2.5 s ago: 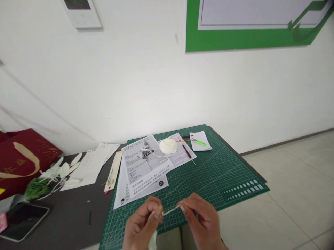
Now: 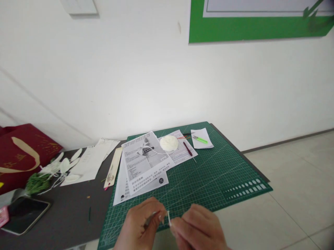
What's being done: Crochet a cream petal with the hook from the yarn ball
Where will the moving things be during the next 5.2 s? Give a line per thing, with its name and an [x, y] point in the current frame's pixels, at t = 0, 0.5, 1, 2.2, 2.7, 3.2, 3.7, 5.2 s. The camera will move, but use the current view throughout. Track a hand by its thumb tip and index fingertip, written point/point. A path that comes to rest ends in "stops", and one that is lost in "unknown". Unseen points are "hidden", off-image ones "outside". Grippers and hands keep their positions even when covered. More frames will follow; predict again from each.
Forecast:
cream crocheted petal with wire stem and yarn tail: [161, 217] [164, 221] [159, 212] [160, 221] [164, 233] [162, 225] [169, 239] [162, 214]
left hand: [163, 212]/[163, 228] [169, 217]/[172, 235] [164, 211]/[166, 223] [160, 217]/[157, 234] [161, 235]/outside [160, 223]/[157, 243] [163, 234]/outside [156, 217]/[152, 236]
right hand: [176, 232]/[171, 238] [162, 201]/[163, 203] [172, 237]/[168, 248] [160, 249]/outside [163, 201]/[163, 205] outside [159, 217]/[162, 217] outside

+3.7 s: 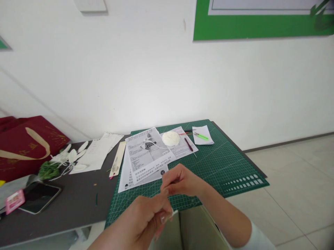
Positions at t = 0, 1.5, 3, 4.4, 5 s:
cream crocheted petal with wire stem and yarn tail: [170, 216] [164, 197] [160, 199] [166, 217] [157, 202]
left hand: [165, 212]/[164, 231] [158, 199]/[155, 214] [161, 200]/[163, 214] [169, 219]/[165, 237] [165, 198]/[159, 217]
right hand: [162, 197]/[164, 199] [171, 232]/[167, 239] [185, 199]/[184, 208] [166, 202]/[169, 206] [166, 227]/[158, 235]

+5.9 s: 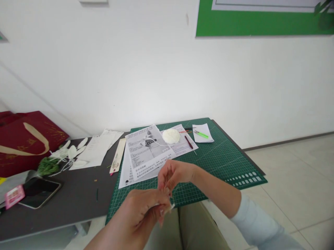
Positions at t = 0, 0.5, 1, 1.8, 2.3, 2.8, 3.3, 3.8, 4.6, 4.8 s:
cream crocheted petal with wire stem and yarn tail: [169, 208] [164, 191] [172, 206] [173, 196] [170, 198] [148, 222] [175, 202] [168, 194] [176, 194] [172, 195]
left hand: [163, 205]/[165, 225] [163, 193]/[169, 196] [180, 205]/[174, 227] [167, 198]/[166, 215] [170, 196]/[170, 215] [175, 216]/[174, 223] [169, 206]/[173, 220] [165, 194]/[169, 209] [168, 197]/[174, 208] [174, 195]/[173, 209]
right hand: [166, 193]/[163, 194] [183, 206]/[175, 209] [185, 202]/[178, 201] [181, 189]/[177, 194] [176, 190]/[175, 190] [180, 210]/[168, 207] [178, 199]/[180, 208] [184, 199]/[174, 188] [183, 192]/[179, 191] [185, 203]/[179, 192]

